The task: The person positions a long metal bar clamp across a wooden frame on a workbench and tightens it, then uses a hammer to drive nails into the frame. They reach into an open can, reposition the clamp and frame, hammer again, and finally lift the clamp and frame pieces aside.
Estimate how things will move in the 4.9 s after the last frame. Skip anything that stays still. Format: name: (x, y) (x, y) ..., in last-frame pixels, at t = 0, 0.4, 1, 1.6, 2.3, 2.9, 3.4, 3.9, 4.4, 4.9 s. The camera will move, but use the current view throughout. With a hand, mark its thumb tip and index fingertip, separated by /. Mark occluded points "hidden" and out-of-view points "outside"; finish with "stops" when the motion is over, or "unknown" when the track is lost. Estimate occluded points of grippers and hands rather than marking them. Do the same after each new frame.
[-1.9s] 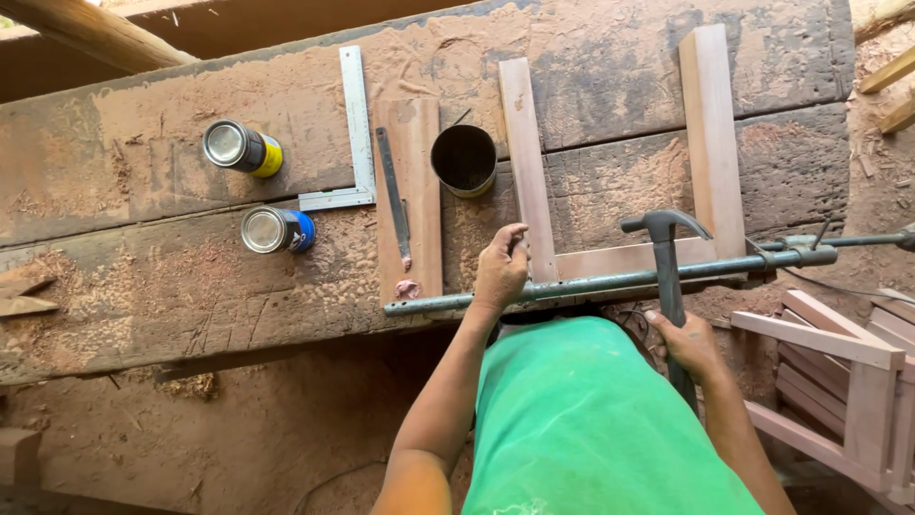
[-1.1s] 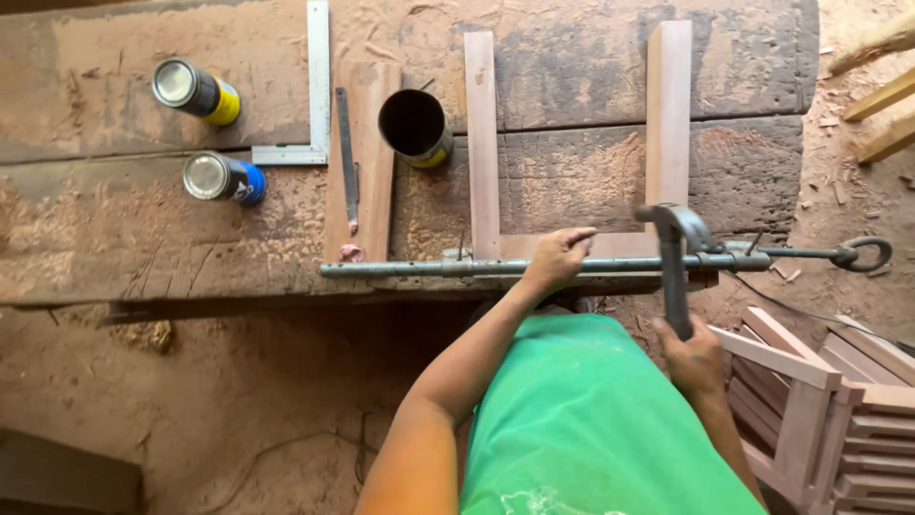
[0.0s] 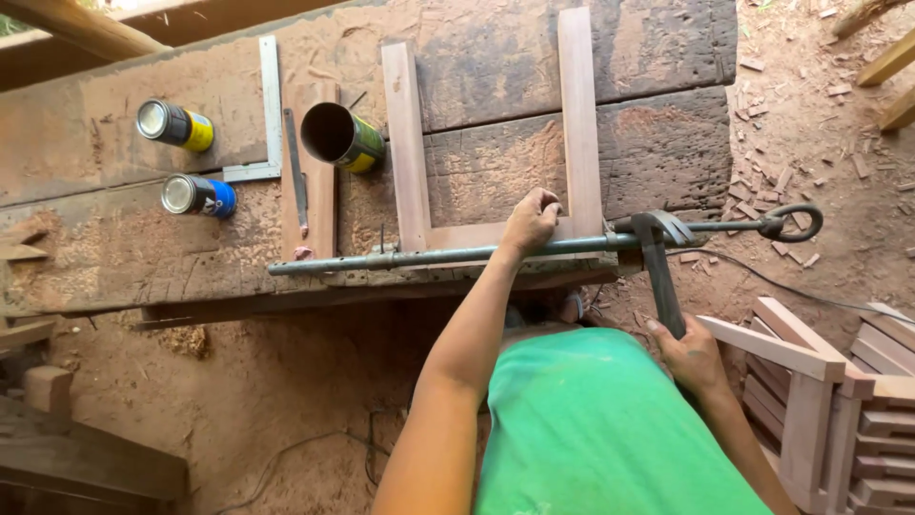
claw hammer: (662, 282) (658, 278) (661, 283) (662, 282) (623, 271) (628, 270) (767, 339) (806, 292) (647, 256) (620, 272)
small metal nail: hidden (557, 199) (573, 217) (576, 215) (573, 219) hidden hidden hidden hidden hidden
left hand: (558, 206)/(557, 204) (555, 204)/(559, 196) (574, 216)/(574, 212) (576, 216)/(576, 212) (576, 222)/(577, 218) (516, 262)/(518, 221) (510, 251)/(517, 220) stops
right hand: (650, 324)/(659, 326) (648, 323)/(660, 318) (647, 321)/(655, 324) (649, 322)/(659, 316) (629, 314)/(642, 298) (636, 325)/(652, 311) (669, 345)/(679, 341) (677, 325)/(685, 329) (643, 313)/(656, 308) (627, 315)/(644, 315)

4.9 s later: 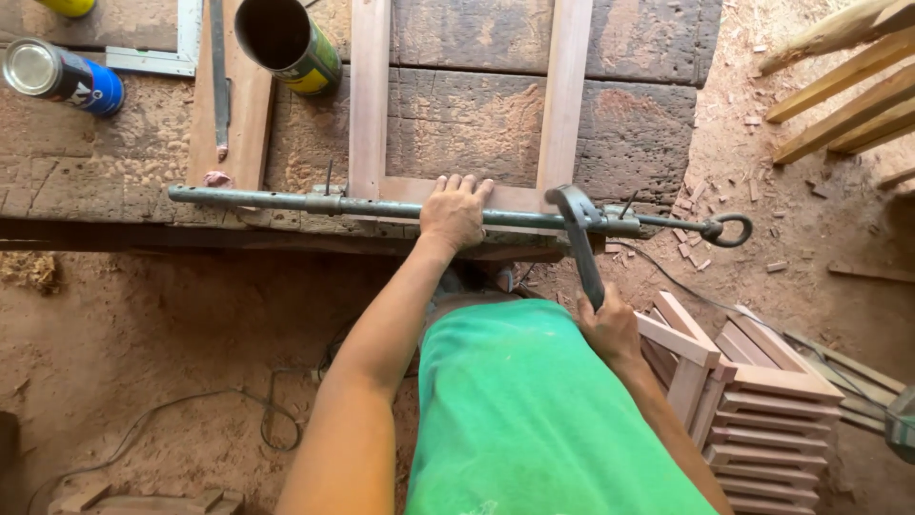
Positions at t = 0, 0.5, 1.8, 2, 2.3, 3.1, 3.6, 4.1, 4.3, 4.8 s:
claw hammer: (582, 250) (661, 283) (584, 240) (606, 226) (591, 242) (597, 234) (595, 242) (545, 192) (517, 100) (465, 68)
left hand: (478, 216)/(488, 179) (481, 219)/(489, 177) (479, 215)/(489, 175) (479, 216)/(490, 175) (480, 215)/(490, 175) (479, 215)/(488, 175) (476, 218)/(485, 176) (475, 211)/(485, 176) (463, 232)/(472, 189) (445, 228)/(448, 203)
right hand: (583, 293)/(597, 295) (610, 308)/(617, 297) (585, 284)/(596, 289) (592, 282)/(601, 286) (591, 284)/(602, 286) (587, 279)/(599, 291) (586, 287)/(595, 298) (538, 230)/(546, 239) (497, 148)/(518, 116) (463, 157)/(491, 140)

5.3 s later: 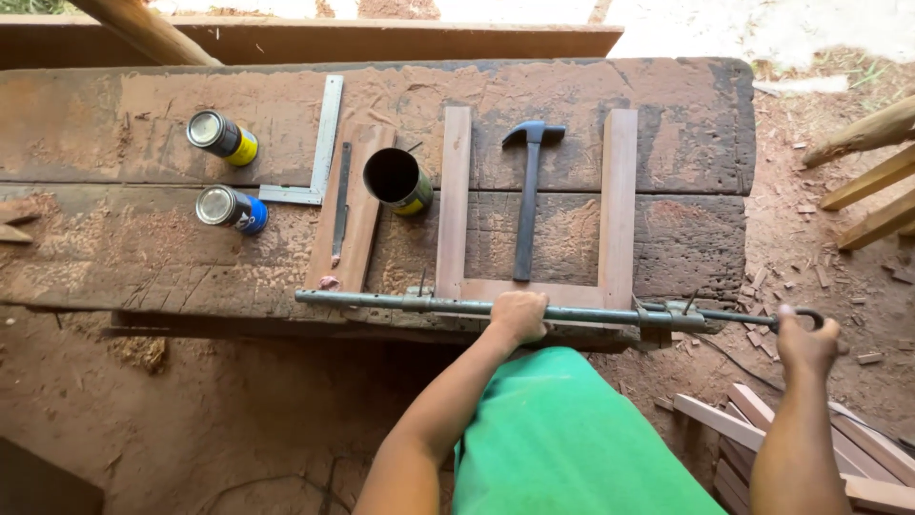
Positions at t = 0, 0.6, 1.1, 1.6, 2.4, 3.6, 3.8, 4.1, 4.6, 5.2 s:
long metal bar clamp: (560, 313) (579, 314) (572, 308) (560, 309) (567, 301) (582, 296) (592, 298) (592, 299) (589, 300) (584, 295)
U-shaped wooden frame: (529, 292) (529, 292) (529, 292) (529, 292) (545, 319) (546, 312) (546, 315) (540, 313) (532, 312) (541, 310)
left hand: (544, 327)/(535, 314) (566, 327)/(545, 311) (569, 331)/(548, 312) (554, 330)/(544, 313) (556, 314)/(554, 307) (566, 327)/(575, 291) (573, 324)/(584, 277) (567, 321)/(579, 282) (565, 329)/(574, 286) (565, 342)/(570, 292)
right hand: (788, 313)/(826, 326) (779, 302)/(809, 310) (800, 302)/(801, 309) (806, 331)/(808, 320) (851, 309)/(825, 327) (838, 325)/(820, 328) (887, 339)/(839, 315) (869, 340)/(837, 320) (848, 328)/(839, 333) (772, 261)/(759, 264)

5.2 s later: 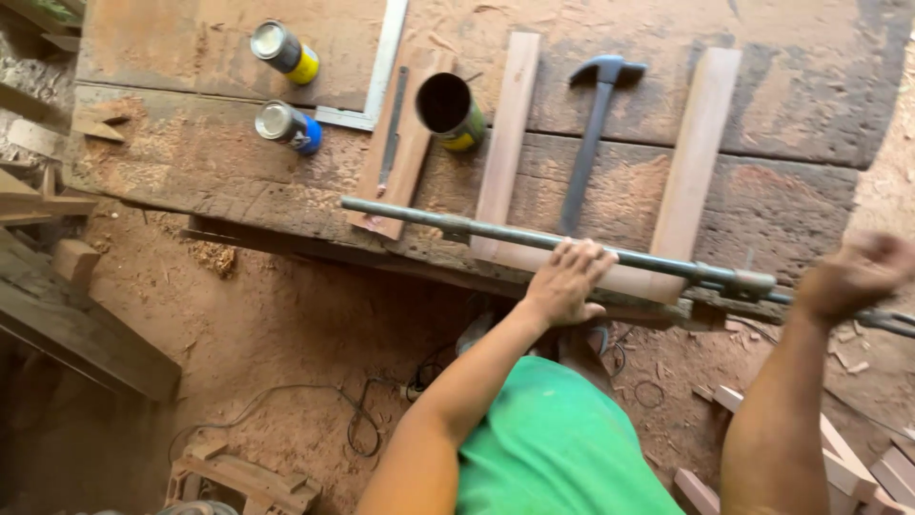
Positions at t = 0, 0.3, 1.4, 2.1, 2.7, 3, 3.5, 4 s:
claw hammer: (589, 143) (589, 143) (557, 306) (572, 399) (550, 334) (557, 336) (563, 333) (562, 329)
long metal bar clamp: (622, 257) (570, 230) stops
U-shaped wooden frame: (576, 269) (566, 251) stops
left hand: (592, 304)/(605, 251) (475, 287)/(467, 259) (447, 110)/(452, 110) (446, 78)/(454, 79) (433, 255)/(444, 248) (458, 254)/(466, 249) (454, 256)/(460, 250) (467, 245)/(471, 239)
right hand: (860, 244)/(841, 245) (593, 198)/(618, 196) (514, 332)/(530, 328) (527, 421)/(524, 434) (536, 372)/(551, 366) (545, 375)/(559, 372) (551, 372)/(564, 365) (545, 378)/(571, 368)

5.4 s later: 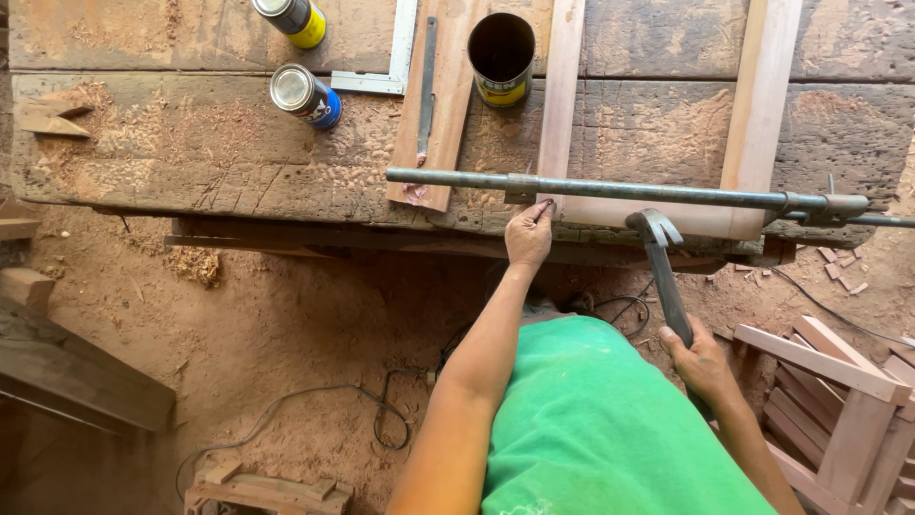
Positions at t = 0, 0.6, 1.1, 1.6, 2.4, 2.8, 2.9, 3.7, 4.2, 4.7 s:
claw hammer: (666, 286) (623, 251) (623, 242) (613, 248) (646, 236) (610, 241) (617, 239) (732, 268) (614, 239) (609, 241)
left hand: (552, 205)/(548, 201) (559, 206)/(556, 199) (558, 204)/(557, 197) (532, 213)/(534, 157) stops
right hand: (664, 332)/(673, 318) (632, 304)/(641, 290) (635, 294)/(645, 285) (635, 295)/(648, 292) (652, 293)/(657, 293) (634, 287)/(646, 284) (634, 288)/(645, 284) (674, 304)/(681, 288) (631, 289)/(644, 287) (636, 286)/(646, 281)

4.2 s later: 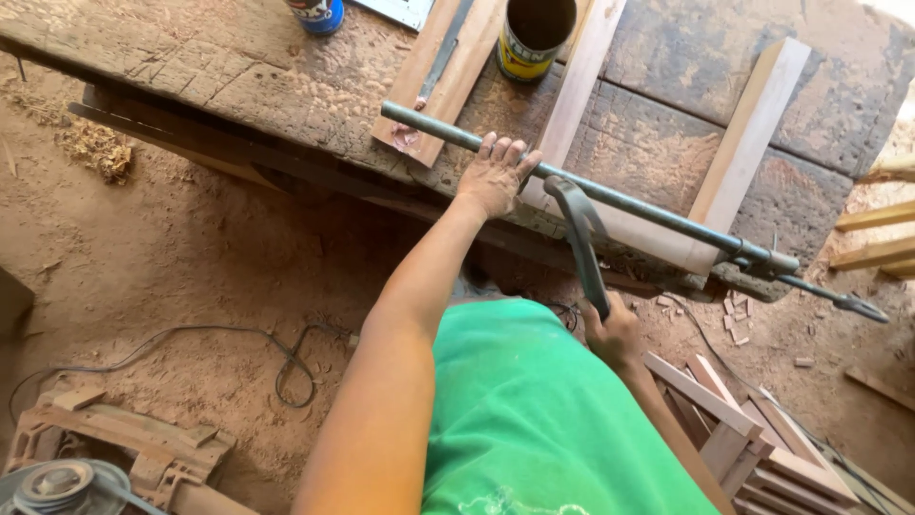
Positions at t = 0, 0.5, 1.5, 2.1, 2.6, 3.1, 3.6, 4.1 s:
claw hammer: (583, 250) (576, 251) (625, 249) (605, 246) (585, 248) (573, 243) (589, 256) (695, 259)
left hand: (518, 194)/(537, 150) (517, 197)/(537, 151) (518, 196)/(539, 150) (520, 195)/(541, 147) (521, 191)/(541, 146) (523, 180)/(541, 145) (518, 175)/(541, 147) (516, 190)/(541, 147)
right hand: (586, 300)/(595, 302) (588, 299)/(597, 297) (608, 303)/(611, 303) (597, 303)/(604, 308) (583, 295)/(592, 303) (575, 291)/(584, 306) (590, 308)/(596, 321) (697, 306)/(651, 302)

